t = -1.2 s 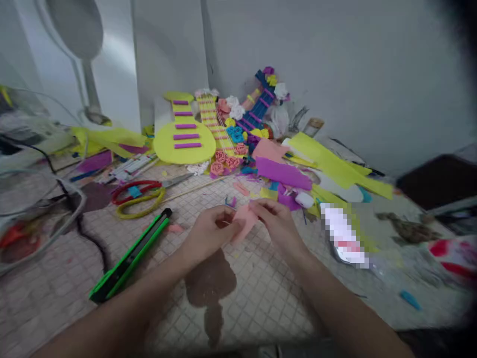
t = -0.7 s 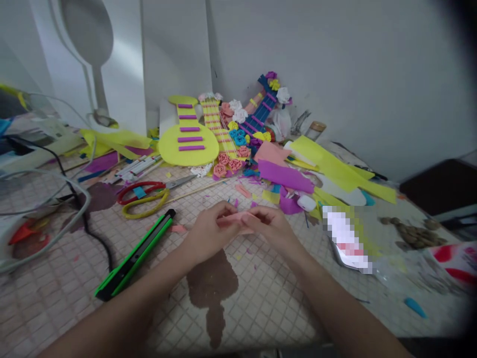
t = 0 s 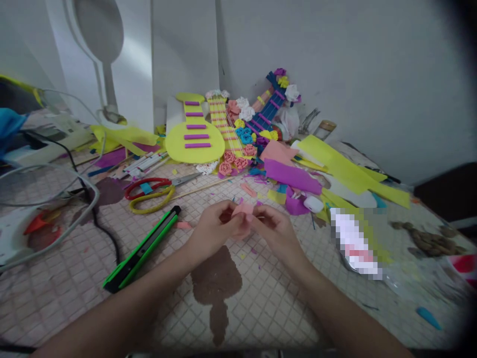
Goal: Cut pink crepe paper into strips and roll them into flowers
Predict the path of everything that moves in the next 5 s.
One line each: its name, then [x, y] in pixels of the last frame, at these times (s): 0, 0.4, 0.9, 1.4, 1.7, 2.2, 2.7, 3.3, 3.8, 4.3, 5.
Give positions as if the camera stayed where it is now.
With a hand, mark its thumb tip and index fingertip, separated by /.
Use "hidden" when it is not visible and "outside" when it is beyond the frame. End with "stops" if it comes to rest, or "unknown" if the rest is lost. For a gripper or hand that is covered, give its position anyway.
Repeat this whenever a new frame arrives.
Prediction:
small pink crepe paper piece: [242, 217] [245, 228] [243, 227] [245, 232] [247, 235] [246, 233] [244, 230] [245, 232] [247, 234] [247, 234] [244, 231]
left hand: [246, 216]/[238, 223] [249, 218]/[241, 230] [248, 216]/[244, 232] [248, 221]/[244, 238] [253, 225]/[241, 241] [254, 223]/[239, 238] [251, 219]/[239, 229] [250, 219]/[245, 230] [250, 222]/[241, 234] [250, 223]/[238, 233] [248, 221]/[241, 231]

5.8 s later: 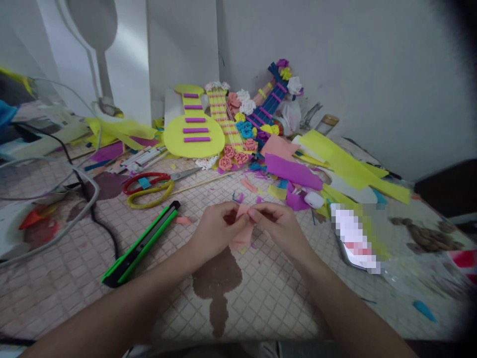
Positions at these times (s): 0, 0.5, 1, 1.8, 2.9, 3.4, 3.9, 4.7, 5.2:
left hand: [249, 216]/[241, 226] [245, 214]/[244, 214] [245, 213]/[243, 213] [244, 210]/[248, 212] [249, 212]/[249, 211] [246, 210]/[248, 220] [246, 213]/[249, 220] [247, 214]/[248, 222] [248, 214]/[246, 224]

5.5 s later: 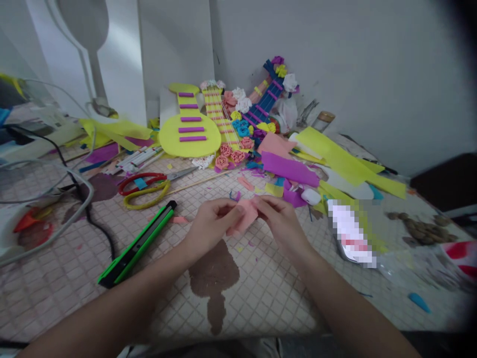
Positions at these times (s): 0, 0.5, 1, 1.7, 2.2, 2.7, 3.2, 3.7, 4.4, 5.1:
small pink crepe paper piece: [244, 216] [231, 208] [228, 218] stops
left hand: [246, 209]/[243, 223] [235, 204]/[227, 216] [224, 236]/[222, 213] [219, 227]/[220, 225] [218, 229]/[219, 228] [219, 228]/[220, 230] [220, 229]/[220, 231] [218, 226]/[216, 233] [217, 225]/[213, 231] [217, 225]/[212, 227]
right hand: [254, 200]/[252, 204] [252, 208]/[247, 198] [247, 222]/[239, 225] [243, 224]/[240, 227] [244, 224]/[241, 228] [243, 225]/[241, 226] [242, 223]/[241, 226] [241, 222]/[243, 227] [242, 223]/[243, 227] [239, 223]/[225, 229]

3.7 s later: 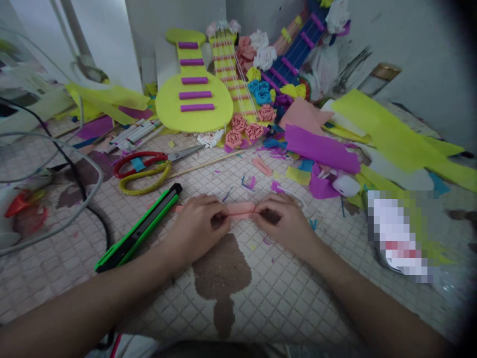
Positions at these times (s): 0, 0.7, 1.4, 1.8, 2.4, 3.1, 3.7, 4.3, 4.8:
small pink crepe paper piece: [240, 210] [239, 211] [239, 211] [241, 211] [241, 211] [234, 213] [232, 228] [244, 242] [235, 211]
left hand: [227, 218]/[225, 226] [226, 216]/[221, 224] [226, 217]/[220, 220] [224, 217]/[219, 221] [219, 219]/[219, 221] [220, 208]/[217, 210] [217, 202]/[220, 197] [216, 199]/[219, 206] [234, 214]/[236, 208]
right hand: [255, 214]/[256, 220] [255, 214]/[257, 219] [253, 216]/[235, 222] [254, 221]/[241, 223] [263, 218]/[255, 227] [234, 211]/[228, 205] [230, 227]/[230, 232] [239, 240]/[238, 244] [241, 205]/[246, 209]

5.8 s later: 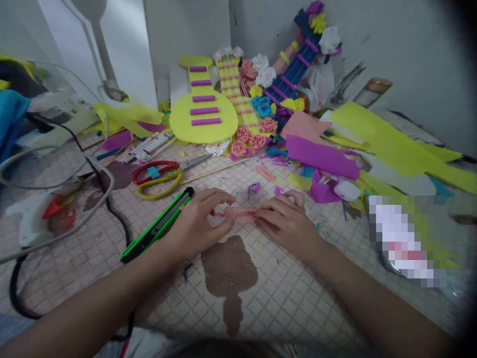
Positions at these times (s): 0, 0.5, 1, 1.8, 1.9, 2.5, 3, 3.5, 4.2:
left hand: [232, 215]/[236, 205] [232, 224]/[234, 224] [234, 224]/[236, 223] [234, 222]/[234, 224] [233, 222]/[234, 224] [232, 219]/[231, 223] [232, 219]/[230, 223] [232, 218]/[229, 219] [230, 219]/[228, 219]
right hand: [260, 217]/[255, 220] [261, 222]/[258, 225] [259, 221]/[257, 225] [258, 219]/[259, 223] [258, 218]/[259, 223] [256, 218]/[262, 223] [256, 218]/[262, 224] [257, 215]/[257, 220] [260, 223]/[255, 230]

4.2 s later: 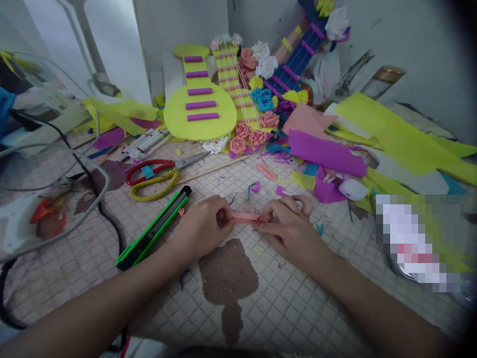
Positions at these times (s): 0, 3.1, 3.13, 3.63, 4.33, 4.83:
small pink crepe paper piece: [244, 218] [249, 240] [249, 240] [236, 222] [273, 212] [266, 211]

